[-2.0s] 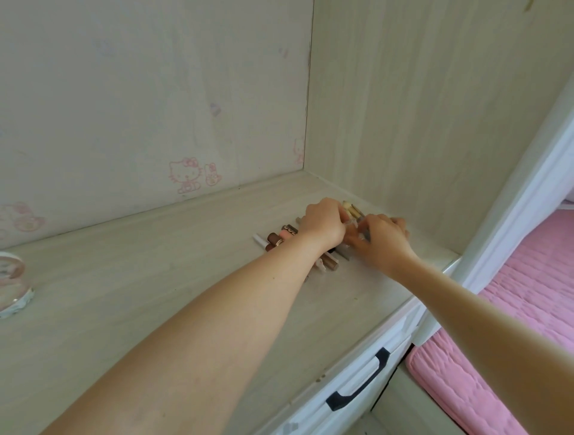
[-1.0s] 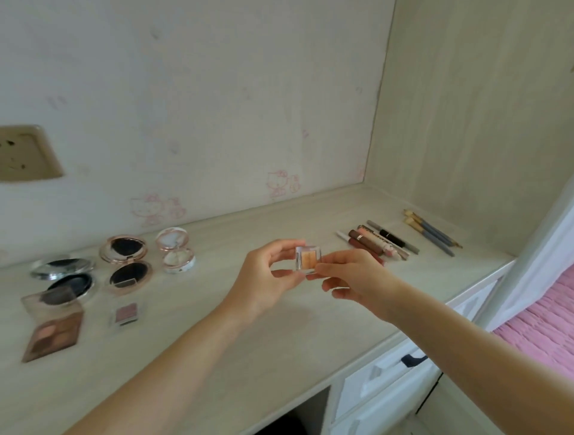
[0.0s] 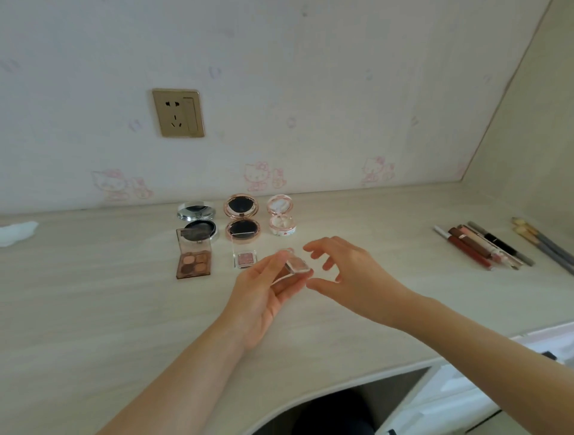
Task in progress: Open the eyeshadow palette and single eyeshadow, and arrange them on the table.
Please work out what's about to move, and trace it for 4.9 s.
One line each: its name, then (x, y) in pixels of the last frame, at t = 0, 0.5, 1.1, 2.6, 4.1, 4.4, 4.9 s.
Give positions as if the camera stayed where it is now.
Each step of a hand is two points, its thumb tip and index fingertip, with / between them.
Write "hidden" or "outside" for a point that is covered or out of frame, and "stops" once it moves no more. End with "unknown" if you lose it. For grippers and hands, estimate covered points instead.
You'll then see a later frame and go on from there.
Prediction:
orange single eyeshadow in clear case: (296, 266) (301, 271) (307, 280) (293, 280) (294, 261) (289, 254) (288, 252)
left hand: (285, 250)/(299, 254) (293, 261)/(312, 268) (300, 266)/(319, 275) (291, 290)/(285, 282) (287, 269)/(284, 267) (277, 276)/(277, 272) (275, 271)/(275, 266)
right hand: (304, 280)/(303, 248) (300, 287)/(295, 257) (316, 254)/(305, 248) (293, 259)/(285, 257) (304, 263)/(301, 252) (300, 255)/(296, 248) (300, 252)/(296, 246)

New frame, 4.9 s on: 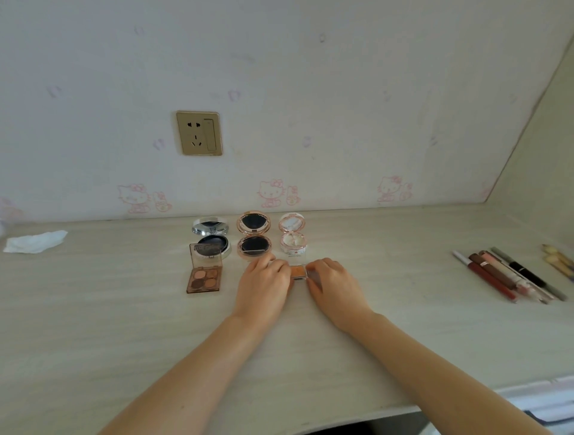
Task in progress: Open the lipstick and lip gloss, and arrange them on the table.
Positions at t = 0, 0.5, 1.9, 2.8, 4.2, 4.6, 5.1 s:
brown and rose-gold lipstick: (477, 259) (477, 259) (478, 260) (454, 240) (257, 304) (263, 304) (266, 311)
brown lipstick cap: (500, 276) (500, 276) (500, 275) (491, 243) (281, 304) (274, 302) (271, 310)
left hand: (283, 290)/(284, 285) (329, 283)/(329, 275) (481, 254)/(467, 260) (462, 237)/(460, 238) (269, 312)/(269, 299) (272, 307)/(272, 294) (280, 309)/(267, 306)
right hand: (309, 273)/(306, 266) (361, 291)/(358, 269) (512, 280)/(501, 266) (504, 256)/(490, 245) (281, 303)/(276, 294) (284, 301)/(278, 290) (285, 312)/(275, 299)

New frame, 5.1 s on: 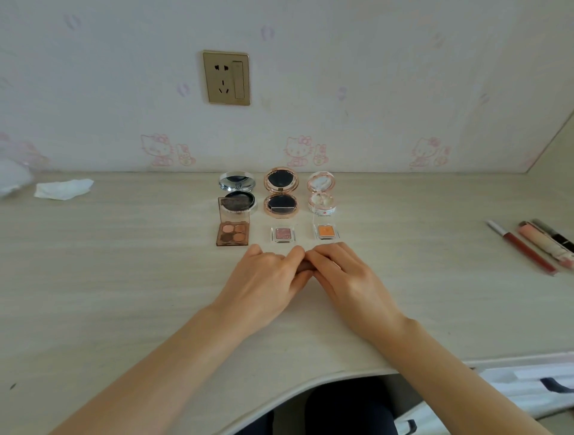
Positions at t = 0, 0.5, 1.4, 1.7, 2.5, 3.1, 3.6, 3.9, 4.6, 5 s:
brown and rose-gold lipstick: (299, 266) (289, 270) (286, 253) (328, 239) (367, 192) (353, 189) stops
brown lipstick cap: (308, 265) (307, 267) (342, 246) (384, 237) (387, 196) (366, 192) stops
left hand: (315, 264)/(300, 262) (316, 273)/(296, 267) (287, 242)/(303, 241) (334, 246)/(327, 245) (361, 191)/(366, 191) (347, 185)/(350, 186) (346, 189)/(349, 191) (349, 186)/(354, 184) (419, 223)/(421, 214) (491, 236)/(492, 231)
right hand: (318, 268)/(308, 255) (317, 263)/(311, 257) (333, 251)/(335, 240) (375, 244)/(376, 223) (382, 203)/(384, 192) (366, 201)/(362, 192) (362, 202)/(363, 190) (373, 202)/(375, 191) (481, 240)/(477, 224) outside/(569, 246)

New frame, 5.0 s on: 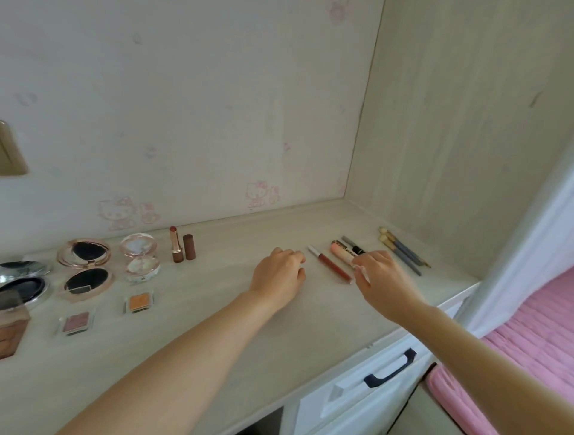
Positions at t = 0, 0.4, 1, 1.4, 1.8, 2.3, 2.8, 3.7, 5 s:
black lipstick: (357, 250) (357, 250) (362, 253) (364, 242) (362, 234) (300, 240) (176, 306) (98, 345) (70, 342)
black lipstick cap: (368, 258) (368, 258) (369, 258) (374, 249) (369, 241) (315, 248) (190, 302) (105, 340) (113, 328)
left hand: (299, 263)/(303, 258) (339, 247)/(339, 246) (354, 244)/(356, 246) (358, 237)/(358, 231) (356, 231)/(358, 225) (301, 241)/(299, 238) (191, 308)/(187, 302) (102, 347)/(100, 346) (84, 341)/(76, 341)
right hand: (357, 266)/(352, 258) (381, 257)/(378, 252) (374, 256)/(377, 256) (382, 251)/(380, 248) (375, 238)/(369, 243) (322, 240)/(310, 249) (205, 288)/(194, 296) (112, 343)/(105, 335) (136, 327)/(127, 318)

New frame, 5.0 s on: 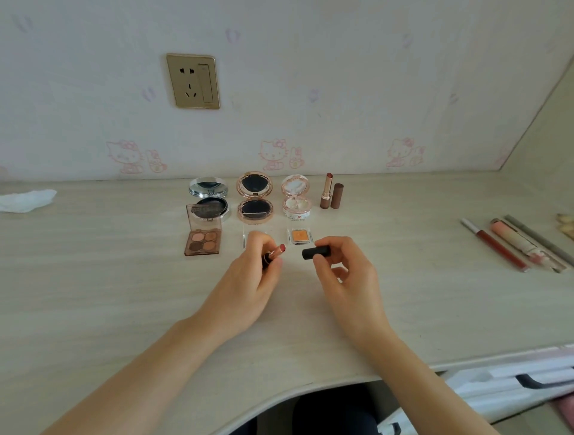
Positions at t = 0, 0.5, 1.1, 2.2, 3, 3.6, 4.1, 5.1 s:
black lipstick: (273, 255) (348, 253) (342, 203) hidden hidden (329, 208) stops
black lipstick cap: (316, 252) (370, 244) (366, 220) (344, 206) stops
pink lip gloss with bunny cap: (521, 243) (521, 243) (521, 243) (521, 243) (521, 243) (521, 243) (520, 242) (501, 209)
left hand: (280, 258)/(275, 256) (352, 260)/(356, 255) (341, 209)/(340, 207) (320, 195)/(323, 198) (335, 191)/(341, 185) (459, 235)/(459, 229) (511, 227)/(503, 221) (488, 191)/(487, 190)
right hand: (318, 256)/(315, 247) (368, 247)/(362, 234) (363, 222)/(362, 213) (345, 212)/(343, 206) (397, 227)/(397, 215) (533, 256)/(525, 238) (541, 247)/(545, 241) (524, 221)/(523, 213)

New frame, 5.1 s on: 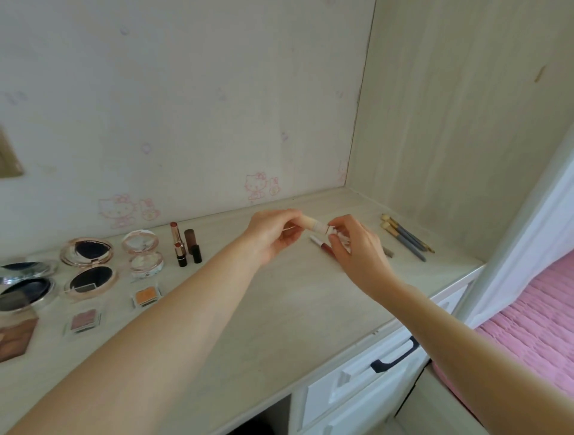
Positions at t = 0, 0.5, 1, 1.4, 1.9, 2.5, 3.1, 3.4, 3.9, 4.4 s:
pink lip gloss with bunny cap: (317, 227) (211, 265) (74, 321) (42, 341) (54, 338) (56, 348) (53, 348) stops
left hand: (302, 214)/(300, 213) (197, 258)/(208, 258) (73, 307)/(95, 319) (47, 334)/(72, 329) (75, 349)/(86, 355) (62, 351)/(85, 379) (63, 352)/(88, 369) (63, 356)/(84, 364) (72, 354)/(86, 352) (80, 357)/(83, 358)
right hand: (331, 234)/(329, 227) (240, 267)/(232, 257) (116, 303)/(102, 295) (81, 321)/(82, 324) (67, 329)/(85, 324) (76, 333)/(76, 333) (76, 339)/(91, 302) (79, 337)/(95, 308) (73, 342)/(89, 312) (85, 335)/(77, 318)

